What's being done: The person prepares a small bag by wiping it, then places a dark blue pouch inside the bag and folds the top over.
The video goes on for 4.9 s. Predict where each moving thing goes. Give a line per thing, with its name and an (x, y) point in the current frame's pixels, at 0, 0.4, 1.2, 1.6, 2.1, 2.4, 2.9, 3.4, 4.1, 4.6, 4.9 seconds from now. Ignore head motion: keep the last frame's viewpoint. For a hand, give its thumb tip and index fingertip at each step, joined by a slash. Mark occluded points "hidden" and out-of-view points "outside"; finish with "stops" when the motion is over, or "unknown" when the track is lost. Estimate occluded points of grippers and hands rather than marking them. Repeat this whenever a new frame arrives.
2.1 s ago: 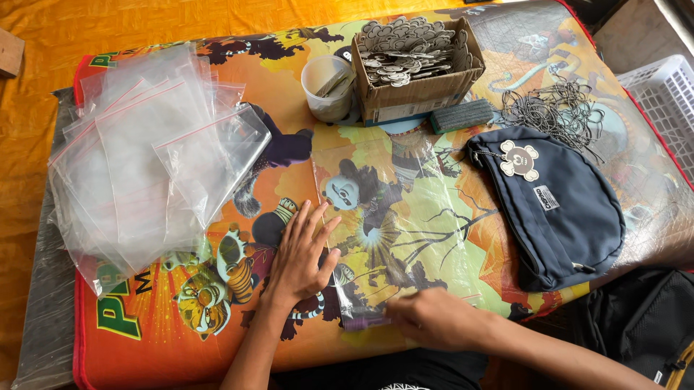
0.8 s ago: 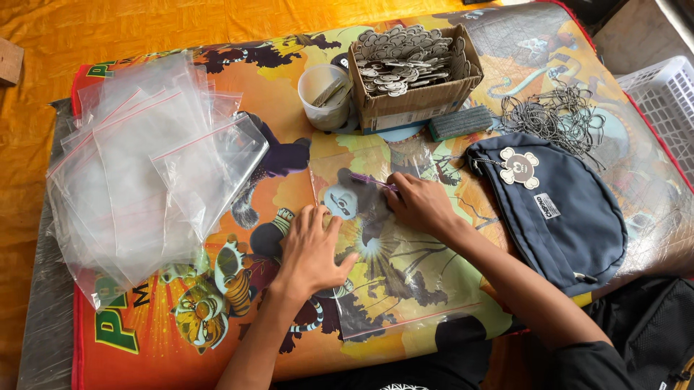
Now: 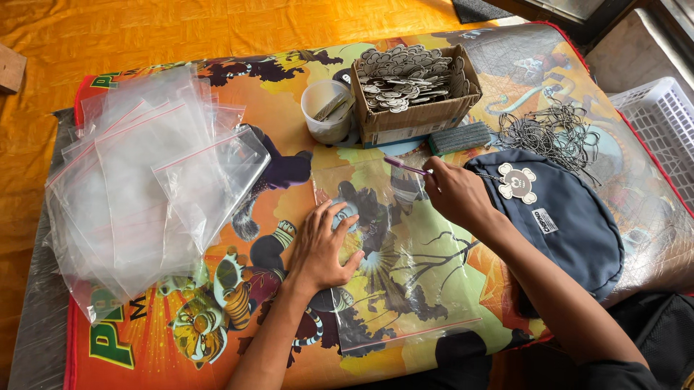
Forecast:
purple pen: (421, 171) (392, 157) (403, 157) stops
dark blue pouch with bear tag: (552, 222) (552, 222) (552, 222) (552, 222) (552, 222) (552, 222) (543, 232) (527, 256) (448, 275) (407, 292) (398, 288)
left hand: (361, 254)/(355, 220) (361, 254)/(355, 219) (403, 337)/(401, 326) (402, 315)/(394, 319) (340, 322)/(355, 306) (414, 335)/(398, 298) (536, 253)/(500, 222) (501, 220)/(467, 217) (418, 240)/(402, 221) (389, 268)/(366, 262) (374, 255)/(366, 254)
right hand: (425, 180)/(429, 173) (411, 162)/(408, 158) (429, 308)/(429, 293) (410, 325)/(422, 312) (460, 308)/(454, 286) (565, 258)/(572, 246) (578, 232)/(602, 230) (569, 262)/(567, 247) (491, 288)/(500, 253) (455, 291)/(456, 254) (450, 307)/(439, 265)

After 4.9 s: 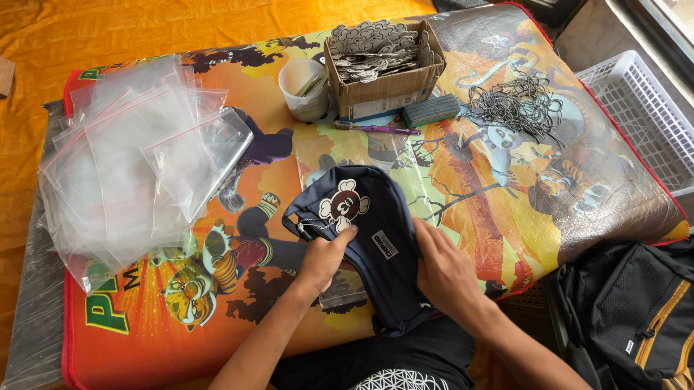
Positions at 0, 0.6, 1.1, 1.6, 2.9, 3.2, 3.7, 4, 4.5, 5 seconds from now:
clear zip plastic bag: (356, 157) (356, 157) (363, 213) (368, 203) (359, 195) (357, 197) (354, 201) (354, 203) (357, 202) (349, 201)
dark blue pouch with bear tag: (377, 245) (389, 243) (444, 263) (429, 306) (391, 251) (390, 252) (392, 269) (389, 264) (386, 256) (371, 235)
left hand: (354, 217)/(348, 220) (387, 257)/(385, 265) (375, 296)/(369, 285) (372, 269)/(373, 268) (394, 259)/(391, 263) (378, 265)/(377, 269) (386, 307)/(359, 271) (377, 296)/(361, 283) (392, 349)/(365, 279) (355, 326)/(343, 278)
right hand: (425, 257)/(411, 217) (402, 264)/(409, 250) (461, 285)/(464, 271) (454, 328)/(447, 304) (405, 264)/(423, 269) (389, 265)/(411, 246) (439, 245)/(432, 221) (433, 234)/(446, 245) (433, 222)/(444, 225) (419, 307)/(421, 225)

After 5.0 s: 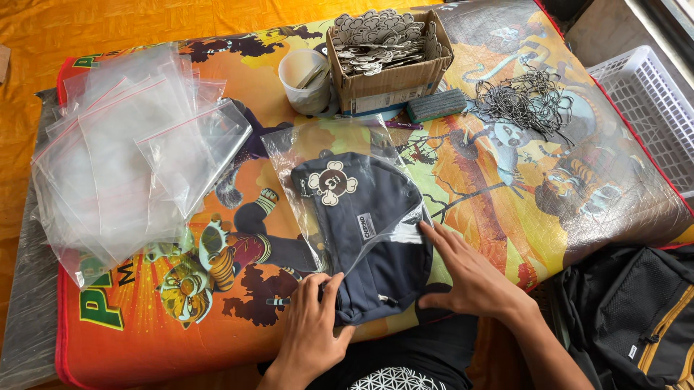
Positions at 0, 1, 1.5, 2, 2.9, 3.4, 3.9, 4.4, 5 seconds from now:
clear zip plastic bag: (349, 197) (366, 220) (368, 216) (379, 218) stops
dark blue pouch with bear tag: (371, 233) (370, 230) (374, 216) (377, 207) stops
left hand: (353, 325)/(342, 277) (340, 327)/(337, 308) (346, 300)/(340, 298) (345, 293)/(333, 299) (382, 245)/(376, 225) (357, 194)/(355, 194) stops
right hand: (419, 308)/(423, 224) (420, 298)/(434, 287) (408, 289)/(427, 286) (452, 263)/(460, 267) (376, 259)/(382, 215) (379, 185)/(383, 181) (322, 73)/(318, 73) (320, 90)/(321, 92) (318, 108)/(322, 107)

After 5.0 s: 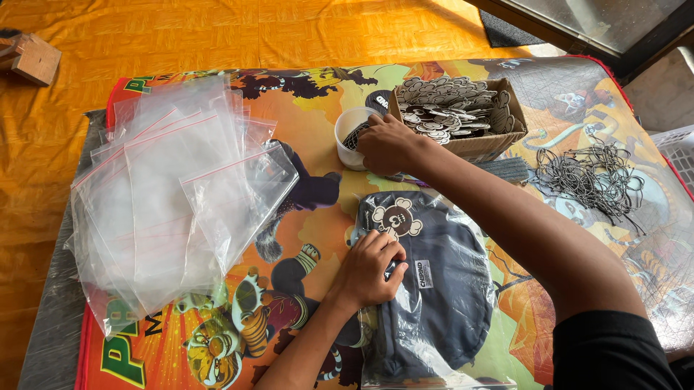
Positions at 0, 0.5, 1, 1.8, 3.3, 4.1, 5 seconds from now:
clear zip plastic bag: (429, 290) (429, 290) (429, 290) (436, 311) (443, 303) (436, 295) (433, 292)
CHIPIND logo sticker: hidden hidden (400, 159) outside hidden (416, 306) (419, 300)
left hand: (401, 266)/(400, 261) (402, 265)/(400, 261) (403, 267)/(401, 259) (458, 385)/outside outside outside (402, 383)/(409, 346)
right hand: (368, 162)/(371, 159) (368, 159)/(367, 153) (418, 147)/(414, 132) outside/(484, 384) outside/(444, 386) (416, 388)/(430, 339) outside

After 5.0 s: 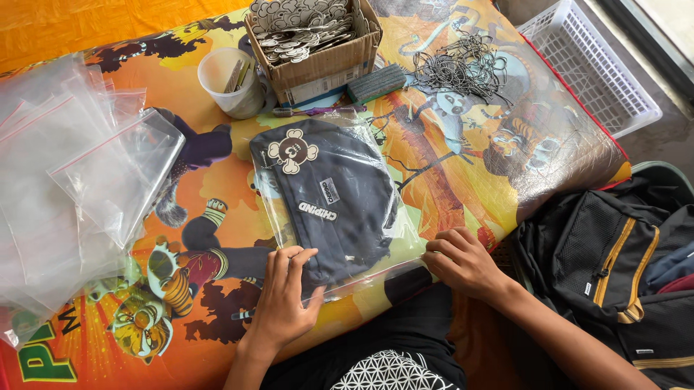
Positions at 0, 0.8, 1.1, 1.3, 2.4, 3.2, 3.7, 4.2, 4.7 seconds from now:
right hand: (426, 258)/(427, 257) (420, 250)/(425, 254) (417, 254)/(423, 254) (415, 254)/(420, 258) (415, 252)/(422, 255) (406, 261)/(409, 262) (401, 264)/(403, 263) (392, 263)/(396, 263) (393, 260)/(399, 264)

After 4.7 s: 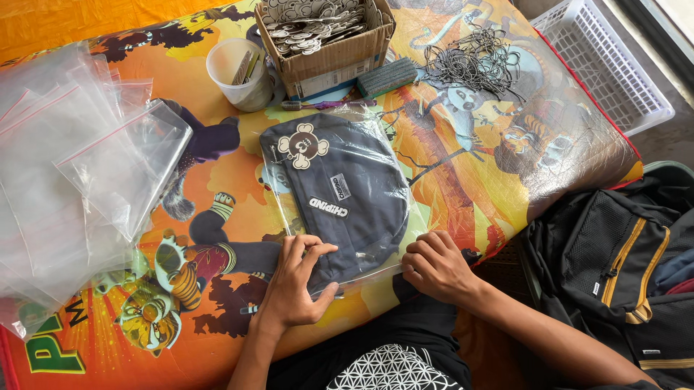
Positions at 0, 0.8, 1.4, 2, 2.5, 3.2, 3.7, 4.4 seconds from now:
right hand: (403, 256)/(408, 260) (398, 258)/(405, 260) (393, 260)/(397, 262) (387, 264)/(389, 265) (379, 270)/(383, 268) (373, 271)/(379, 271) (365, 273)/(373, 271) (357, 276)/(362, 273)

